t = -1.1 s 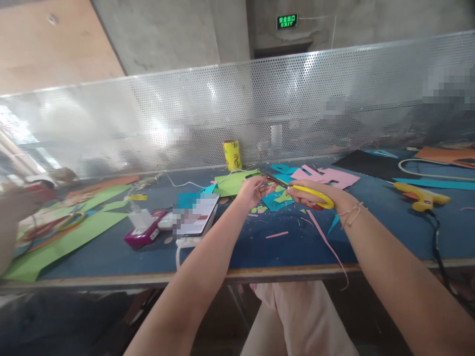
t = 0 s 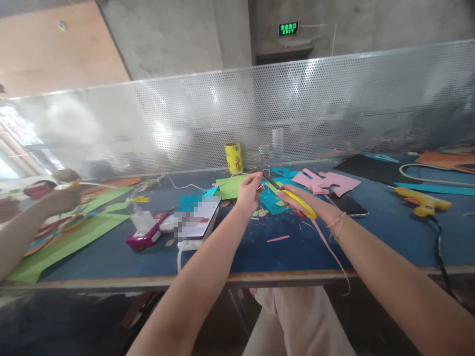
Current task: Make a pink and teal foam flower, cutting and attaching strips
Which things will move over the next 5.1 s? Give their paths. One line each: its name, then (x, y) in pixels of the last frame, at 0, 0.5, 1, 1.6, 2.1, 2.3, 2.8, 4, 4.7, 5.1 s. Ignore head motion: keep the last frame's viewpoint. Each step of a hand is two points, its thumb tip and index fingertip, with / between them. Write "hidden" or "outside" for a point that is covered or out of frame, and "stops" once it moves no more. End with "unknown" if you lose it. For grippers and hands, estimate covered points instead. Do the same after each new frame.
scissors with yellow and red handles: (287, 196) (284, 193) (284, 193) (284, 192) (285, 192) (288, 193) (304, 176) (296, 179) (295, 181) (291, 182)
short thin pink foam strips: (261, 181) (266, 180) (269, 182) (270, 182) (270, 182) (265, 177) (273, 180) (281, 183) stops
left hand: (263, 173)/(261, 176) (268, 177)/(265, 180) (273, 181)/(270, 183) (275, 181)/(273, 184) (274, 180)/(272, 183) (268, 179)/(266, 181) (271, 183)/(267, 185) (279, 187)/(282, 186) (279, 187)/(280, 188) (276, 189)/(278, 192)
right hand: (276, 192)/(283, 198) (274, 190)/(280, 196) (275, 189)/(280, 196) (277, 188)/(281, 196) (277, 188)/(281, 197) (279, 188)/(282, 200) (290, 175)/(294, 173) (282, 184)/(287, 177) (281, 182)/(284, 177) (282, 189)/(282, 182)

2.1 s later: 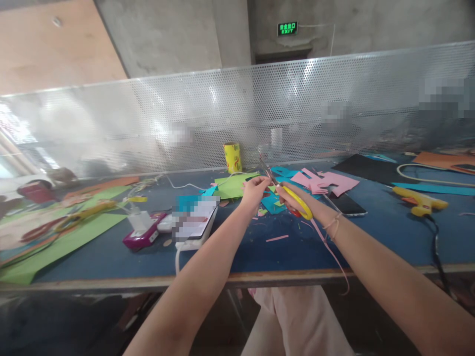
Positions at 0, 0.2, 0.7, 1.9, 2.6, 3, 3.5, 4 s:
scissors with yellow and red handles: (284, 192) (287, 193) (303, 176) (295, 179) (294, 181) (290, 181) (287, 184) (291, 182)
short thin pink foam strips: (269, 181) (264, 177) (272, 180) (280, 183) stops
left hand: (273, 180)/(271, 183) (267, 178)/(265, 180) (270, 183)/(266, 185) (278, 186)/(281, 186) (278, 186)/(279, 187) (275, 188)/(277, 192) (274, 192)/(275, 195) (274, 189)/(275, 191)
right hand: (276, 187)/(280, 197) (278, 188)/(281, 200) (289, 175)/(293, 172) (281, 183)/(286, 177) (280, 182)/(283, 176) (281, 188)/(281, 182) (279, 192)/(278, 184) (282, 189)/(282, 179)

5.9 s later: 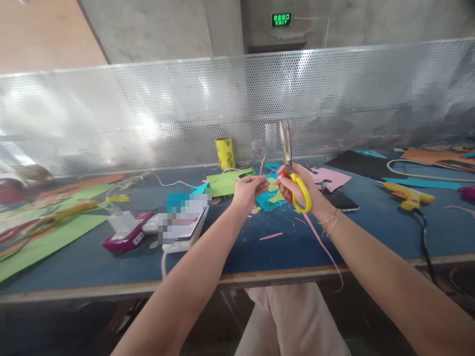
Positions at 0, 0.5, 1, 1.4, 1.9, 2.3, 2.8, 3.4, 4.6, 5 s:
scissors with yellow and red handles: (290, 175) (283, 176) (284, 176) (283, 176) (281, 178) (286, 174) (286, 184) stops
short thin pink foam strips: (262, 168) (264, 168) (266, 168) (268, 169) (266, 170) (266, 171) (256, 162) stops
left hand: (265, 177)/(264, 179) (267, 178)/(266, 179) (270, 181)/(267, 179) (270, 182)/(267, 180) (267, 183)/(267, 181) (266, 181)/(263, 179) (258, 175)/(253, 173) stops
right hand: (278, 180)/(279, 176) (274, 184)/(274, 174) (275, 182)/(273, 174) (274, 183)/(273, 174) (273, 186)/(271, 177) (276, 179)/(276, 173) (281, 189)/(281, 180) (281, 190)/(280, 181) (282, 189)/(282, 186) (281, 189)/(282, 187)

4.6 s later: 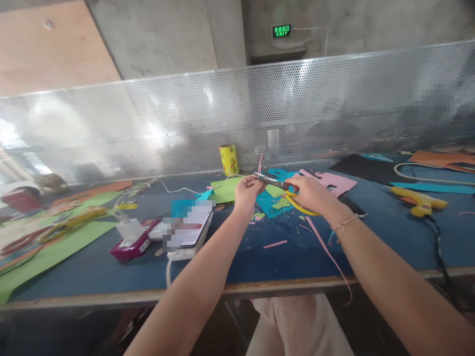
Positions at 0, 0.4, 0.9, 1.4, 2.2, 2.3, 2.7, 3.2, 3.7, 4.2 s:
scissors with yellow and red handles: (289, 191) (289, 191) (289, 191) (294, 195) (291, 211) stops
short thin pink foam strips: (260, 166) (261, 167) (259, 167) (262, 169) (277, 182) (276, 183) (277, 186) (275, 194) stops
left hand: (265, 183)/(259, 180) (266, 182)/(259, 181) (266, 181)/(259, 180) (264, 182)/(259, 179) (277, 194)/(272, 189) (276, 191)/(272, 189) (280, 194)/(272, 191) (277, 201)/(273, 195) (270, 198)/(270, 192) (276, 194)/(274, 197)
right hand: (286, 195)/(286, 192) (285, 195)/(286, 193) (285, 197)/(286, 187) (289, 197)/(295, 193) (278, 188)/(280, 190) (280, 187)/(282, 190) (278, 189)/(280, 192) (286, 181)/(285, 179) (281, 195)/(282, 196) (275, 201)/(276, 200)

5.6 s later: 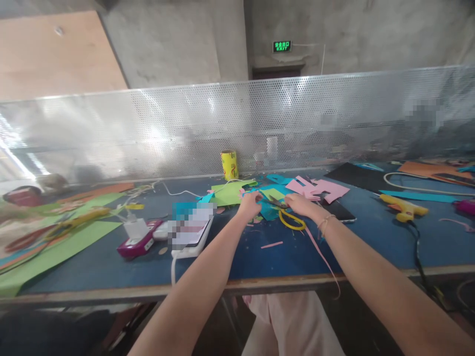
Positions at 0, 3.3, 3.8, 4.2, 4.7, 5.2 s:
pink and teal foam flower: (245, 194) (259, 198) hidden hidden hidden (271, 187)
right hand: (286, 200)/(288, 208) (274, 199)/(280, 209) (276, 196)/(281, 206) (276, 199)/(282, 209) (275, 202)/(283, 210) (274, 192)/(277, 203)

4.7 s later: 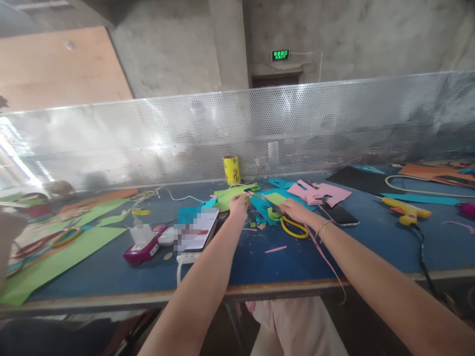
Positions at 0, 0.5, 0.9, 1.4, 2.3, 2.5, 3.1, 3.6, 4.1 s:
pink and teal foam flower: hidden (273, 191) (275, 191) (274, 192) (264, 188) (266, 189) (270, 189) (263, 187) (263, 188)
left hand: (248, 195)/(243, 196) (265, 195)/(265, 191) (271, 197)/(275, 194) (279, 195)/(274, 201) (264, 190)/(264, 193) (269, 193)/(267, 194) (275, 198)/(270, 195) (268, 196)/(263, 193) (268, 197)/(262, 192)
right hand: (277, 206)/(286, 213) (276, 196)/(279, 206) (274, 199)/(279, 210) (277, 203)/(280, 211) (275, 197)/(279, 211) (275, 197)/(280, 211) (275, 197)/(280, 208) (274, 204)/(277, 210) (274, 207)/(277, 212)

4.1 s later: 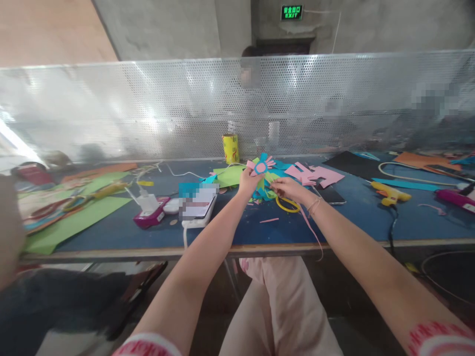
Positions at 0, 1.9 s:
left hand: (265, 175)/(260, 171) (274, 178)/(268, 173)

